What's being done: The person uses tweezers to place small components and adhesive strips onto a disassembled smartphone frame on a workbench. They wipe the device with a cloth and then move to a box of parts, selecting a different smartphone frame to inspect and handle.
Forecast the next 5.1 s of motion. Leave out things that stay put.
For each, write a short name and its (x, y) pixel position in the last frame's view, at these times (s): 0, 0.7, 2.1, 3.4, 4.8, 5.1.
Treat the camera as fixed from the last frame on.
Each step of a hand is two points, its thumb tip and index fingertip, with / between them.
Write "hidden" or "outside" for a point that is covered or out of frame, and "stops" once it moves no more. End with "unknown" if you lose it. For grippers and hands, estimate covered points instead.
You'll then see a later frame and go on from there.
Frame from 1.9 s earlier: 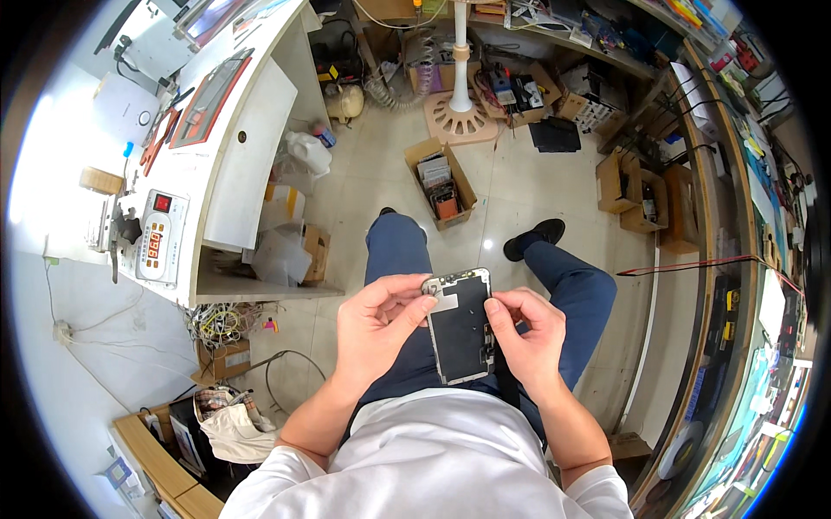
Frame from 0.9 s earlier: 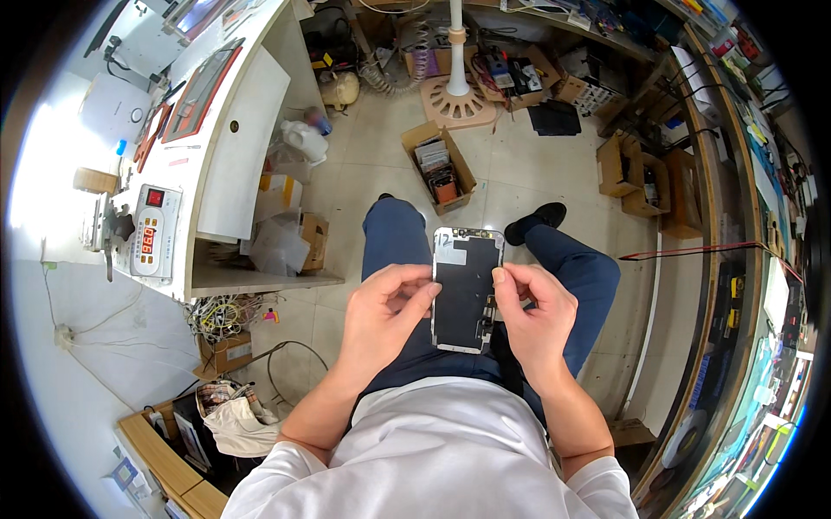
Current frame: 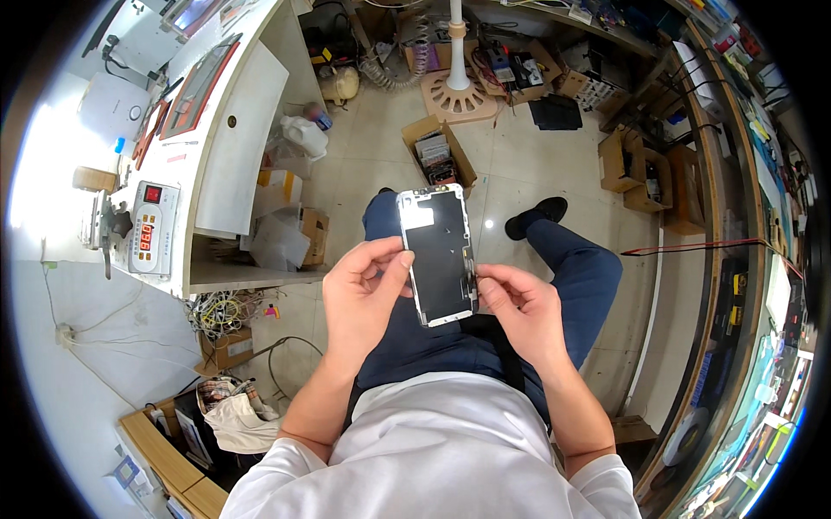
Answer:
black smartphone display assembly: (438, 254) (433, 243) (445, 239) (469, 259) (468, 268) (473, 262)
left hand: (406, 261)/(405, 242) (408, 261)/(400, 230) (423, 287)/(421, 253) (430, 295)/(436, 260) (432, 298)/(442, 267) (437, 299)/(443, 269)
right hand: (480, 285)/(476, 268) (473, 294)/(469, 268) (486, 286)/(482, 259) (494, 266)/(499, 258) (488, 278)/(494, 267) (501, 268)/(502, 259)

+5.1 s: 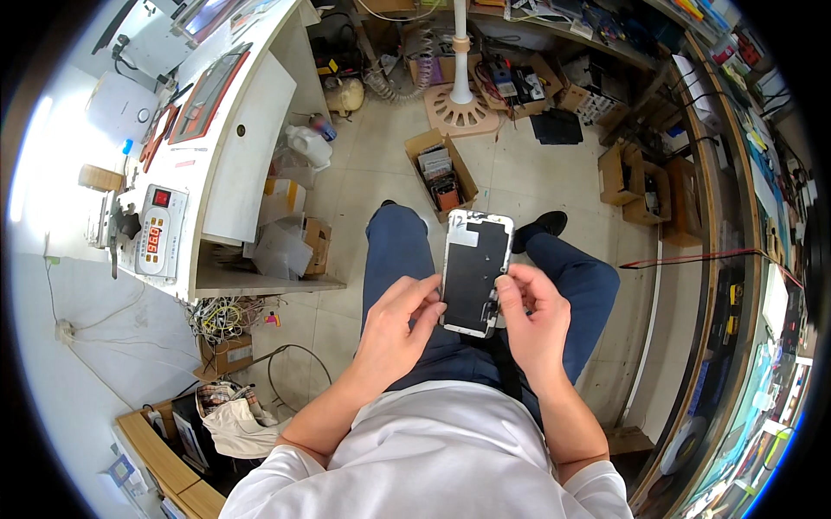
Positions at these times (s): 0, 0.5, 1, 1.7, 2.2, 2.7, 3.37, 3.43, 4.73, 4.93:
black smartphone display assembly: (474, 274) (473, 283) (460, 292) (448, 308) (455, 300) (460, 280) (460, 307) (461, 307) (432, 283) (428, 287)
left hand: (438, 309)/(444, 280) (444, 312)/(445, 288) (429, 297)/(432, 279) (413, 284)/(416, 264) (418, 290)/(416, 281) (423, 306)/(424, 306) (441, 314)/(439, 301) (443, 313)/(441, 302) (408, 299)/(409, 274) (408, 303)/(408, 276)
right hand: (500, 280)/(501, 271) (500, 284)/(495, 269) (486, 299)/(484, 279) (475, 309)/(474, 291) (481, 300)/(482, 282) (490, 310)/(487, 296) (501, 300)/(495, 285) (506, 298)/(498, 283) (456, 331)/(505, 270) (490, 308)/(494, 290)

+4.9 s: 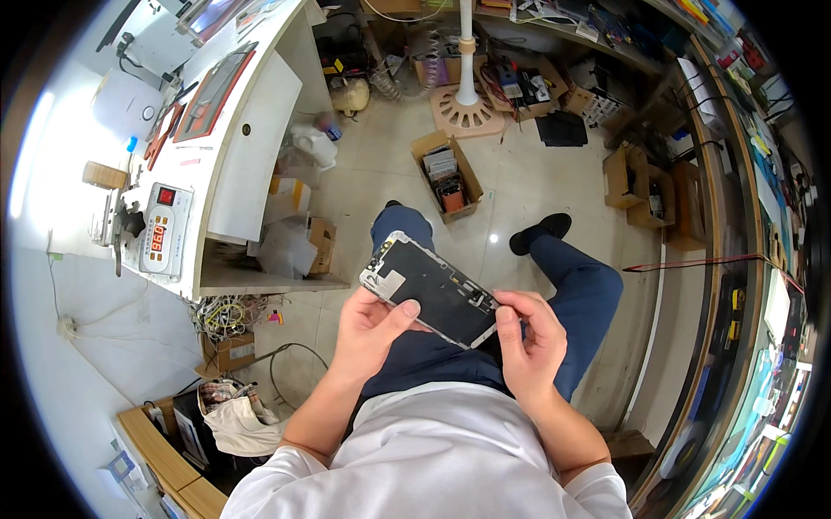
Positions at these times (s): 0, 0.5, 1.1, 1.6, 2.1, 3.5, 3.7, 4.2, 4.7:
black smartphone display assembly: (432, 289) (435, 299) (425, 290) (463, 320) (468, 318) (468, 323) (468, 324) (471, 321) (477, 308)
left hand: (412, 305)/(413, 278) (414, 320)/(413, 284) (400, 303)/(402, 271) (429, 317)/(428, 306) (437, 306)/(439, 295) (431, 310)/(437, 300) (431, 310)/(438, 303) (435, 311)/(442, 301) (437, 309)/(446, 295)
right hand: (493, 310)/(498, 293) (495, 309)/(495, 305) (492, 313)/(494, 297) (490, 319)/(489, 306) (485, 314)/(498, 267) (488, 312)/(493, 271) (487, 311)/(492, 270) (489, 307)/(494, 269) (495, 309)/(498, 285)

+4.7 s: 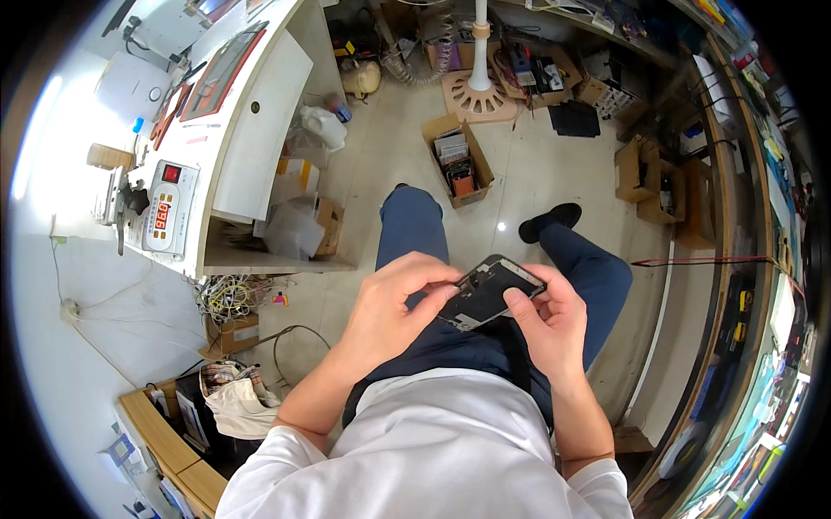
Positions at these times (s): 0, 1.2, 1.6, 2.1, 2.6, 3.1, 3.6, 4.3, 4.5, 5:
black smartphone display assembly: (488, 292) (482, 299) (481, 300) (481, 304) (477, 306) (482, 302) (499, 261) (499, 269) (497, 271) (495, 275)
left hand: (448, 292)/(457, 277) (445, 289)/(455, 274) (447, 291)/(453, 277) (450, 288)/(455, 278) (450, 292)/(455, 280) (452, 293)/(454, 278) (442, 278)/(436, 250) (465, 286)/(473, 275) (462, 291)/(469, 276) (463, 295)/(468, 283)
right hand: (507, 294)/(510, 269) (505, 287)/(511, 258) (500, 290)/(506, 261) (500, 294)/(506, 265) (498, 293)/(503, 265) (504, 291)/(510, 266) (528, 299)/(515, 280) (505, 275)/(517, 235) (505, 278)/(519, 239) (502, 274)/(512, 242)

